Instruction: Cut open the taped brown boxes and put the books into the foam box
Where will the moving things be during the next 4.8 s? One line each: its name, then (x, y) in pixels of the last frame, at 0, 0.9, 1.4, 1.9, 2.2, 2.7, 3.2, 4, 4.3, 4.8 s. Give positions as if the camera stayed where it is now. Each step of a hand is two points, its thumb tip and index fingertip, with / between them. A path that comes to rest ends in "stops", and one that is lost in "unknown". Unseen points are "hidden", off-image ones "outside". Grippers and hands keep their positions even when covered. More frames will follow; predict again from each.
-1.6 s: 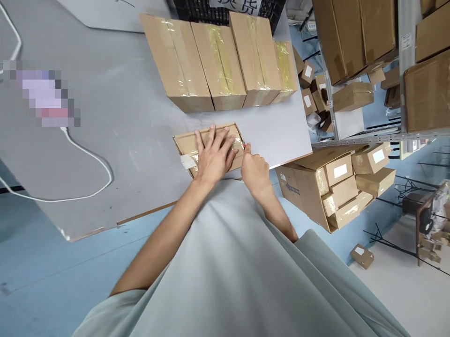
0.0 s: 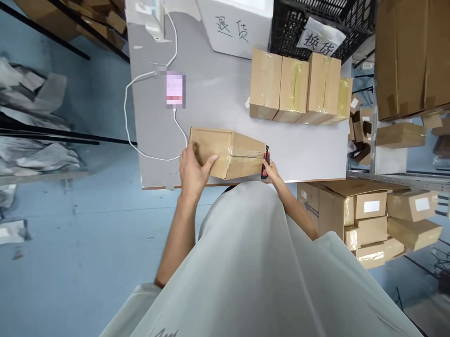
long brown cardboard box: (228, 154) (248, 152) (248, 152) (250, 153) (245, 153) (234, 148) (270, 151) (272, 155) stops
red and black utility knife: hidden (247, 155) (237, 155) (269, 151) (314, 156) (274, 156) (299, 150) (302, 152) (261, 164) (252, 164)
left hand: (216, 156)/(192, 137) (228, 162)/(229, 146) (229, 163)/(230, 147) (227, 162)/(227, 146) (223, 161)/(219, 146) (207, 155)/(198, 145) unknown

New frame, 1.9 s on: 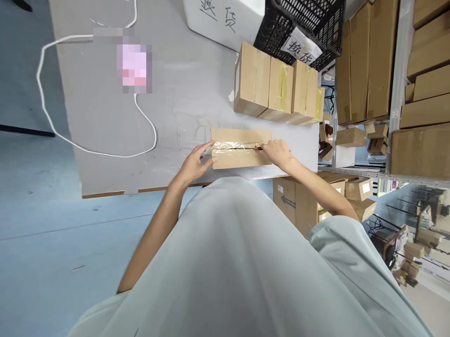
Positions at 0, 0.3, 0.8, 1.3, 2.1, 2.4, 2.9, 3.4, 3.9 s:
long brown cardboard box: (240, 149) (235, 149) (222, 144) (261, 148) (263, 151) (263, 151) (264, 151) (264, 154) (264, 156)
red and black utility knife: (261, 147) (298, 153) (264, 153) (287, 147) (290, 149) (258, 160) (249, 160) (251, 163) (259, 171)
left hand: (217, 159)/(215, 142) (214, 157)/(204, 141) (190, 151)/(176, 139) unknown
right hand: (263, 151)/(263, 151) (300, 154)/(299, 155) (260, 145)/(261, 155) (286, 146)/(283, 144) (291, 149)/(291, 145) (259, 166)/(259, 150) (253, 167)/(252, 154) (256, 169)/(254, 161) (261, 175)/(259, 162)

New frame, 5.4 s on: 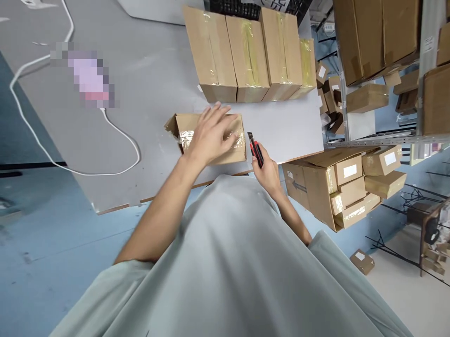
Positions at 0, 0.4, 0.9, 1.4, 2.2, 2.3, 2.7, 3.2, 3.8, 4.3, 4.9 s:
long brown cardboard box: (209, 139) (211, 143) (208, 146) (208, 147) (212, 149) (211, 150) (211, 150) (216, 153) (217, 150) (194, 145) (205, 139)
red and black utility knife: (256, 151) (249, 146) (249, 148) (250, 148) (251, 157) (247, 154) (248, 147) (251, 155) (258, 156) (254, 147) (252, 134)
left hand: (235, 135)/(238, 121) (241, 137)/(245, 129) (241, 140)/(247, 132) (242, 141)/(246, 132) (241, 144)/(245, 133) (241, 143)/(245, 132) (242, 141)/(245, 130) (245, 144)/(245, 131) (235, 137)/(237, 127) (163, 148)/(140, 134) (168, 137)/(172, 139)
right hand: (256, 158)/(256, 142) (252, 155)/(253, 139) (248, 165)/(250, 143) (248, 164)/(252, 143) (252, 179)/(252, 156) (250, 174)/(251, 149) (250, 165)/(251, 145) (255, 170)/(253, 150) (260, 167)/(263, 150) (250, 142)/(249, 145) (251, 134)/(248, 133)

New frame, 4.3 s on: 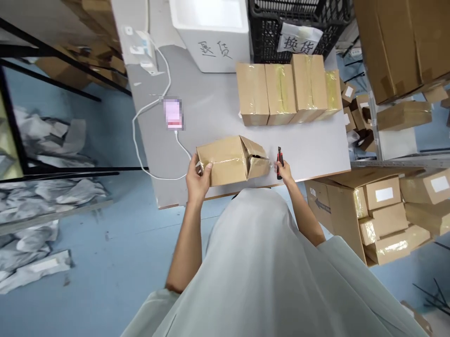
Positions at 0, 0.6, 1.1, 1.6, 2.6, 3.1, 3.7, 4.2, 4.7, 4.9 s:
long brown cardboard box: (232, 160) (241, 156) (241, 157) (241, 160) (242, 162) (239, 162) (244, 160) (239, 162) stops
red and black utility knife: (279, 163) (279, 151) (296, 155) (294, 160) stops
thin peach book with colorful cover: hidden hidden hidden (243, 161) (243, 161) (243, 161) (243, 160) (210, 137) (187, 152) (165, 139)
left hand: (212, 163)/(198, 151) (215, 153)/(217, 154) (239, 172)/(239, 158) (237, 182)/(243, 186) (230, 171)/(231, 171) unknown
right hand: (276, 158)/(275, 160) (278, 151)/(275, 151) (284, 147)/(285, 139) (254, 130)/(250, 130) (269, 174)/(268, 166) (264, 174)/(263, 166) (268, 168)/(264, 166) (224, 154)/(230, 148) (209, 144)/(224, 135) (223, 141)/(238, 141)

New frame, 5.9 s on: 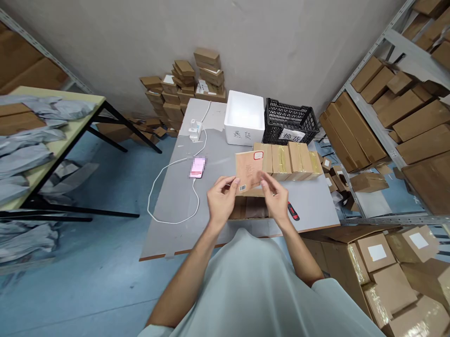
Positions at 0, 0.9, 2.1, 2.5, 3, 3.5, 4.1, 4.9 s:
long brown cardboard box: (250, 207) (250, 207) (250, 207) (246, 203) (232, 222) outside outside outside
thin peach book with colorful cover: (249, 171) (255, 175) (242, 120) stops
left hand: (239, 178)/(240, 179) (247, 181)/(246, 180) (212, 115)/(207, 108) (223, 197)/(222, 207) (191, 239)/(197, 237) outside unknown
right hand: (261, 181)/(259, 173) (269, 178)/(261, 177) (258, 125)/(259, 128) (273, 200)/(272, 204) (250, 218)/(253, 214) outside/(105, 307) outside unknown

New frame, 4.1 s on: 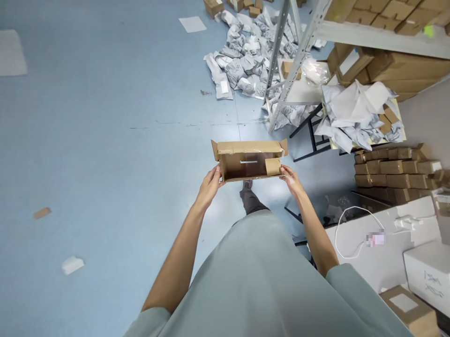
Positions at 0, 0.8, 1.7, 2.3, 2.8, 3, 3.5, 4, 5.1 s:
long brown cardboard box: (250, 161) (241, 121) stops
small brown box with yellow tape: outside outside outside outside outside outside outside outside (370, 311)
left hand: (219, 165)/(224, 163) (225, 104)/(226, 108) (256, 121)/(254, 125) (344, 300)/(333, 283) outside outside outside outside (369, 310)/(365, 291)

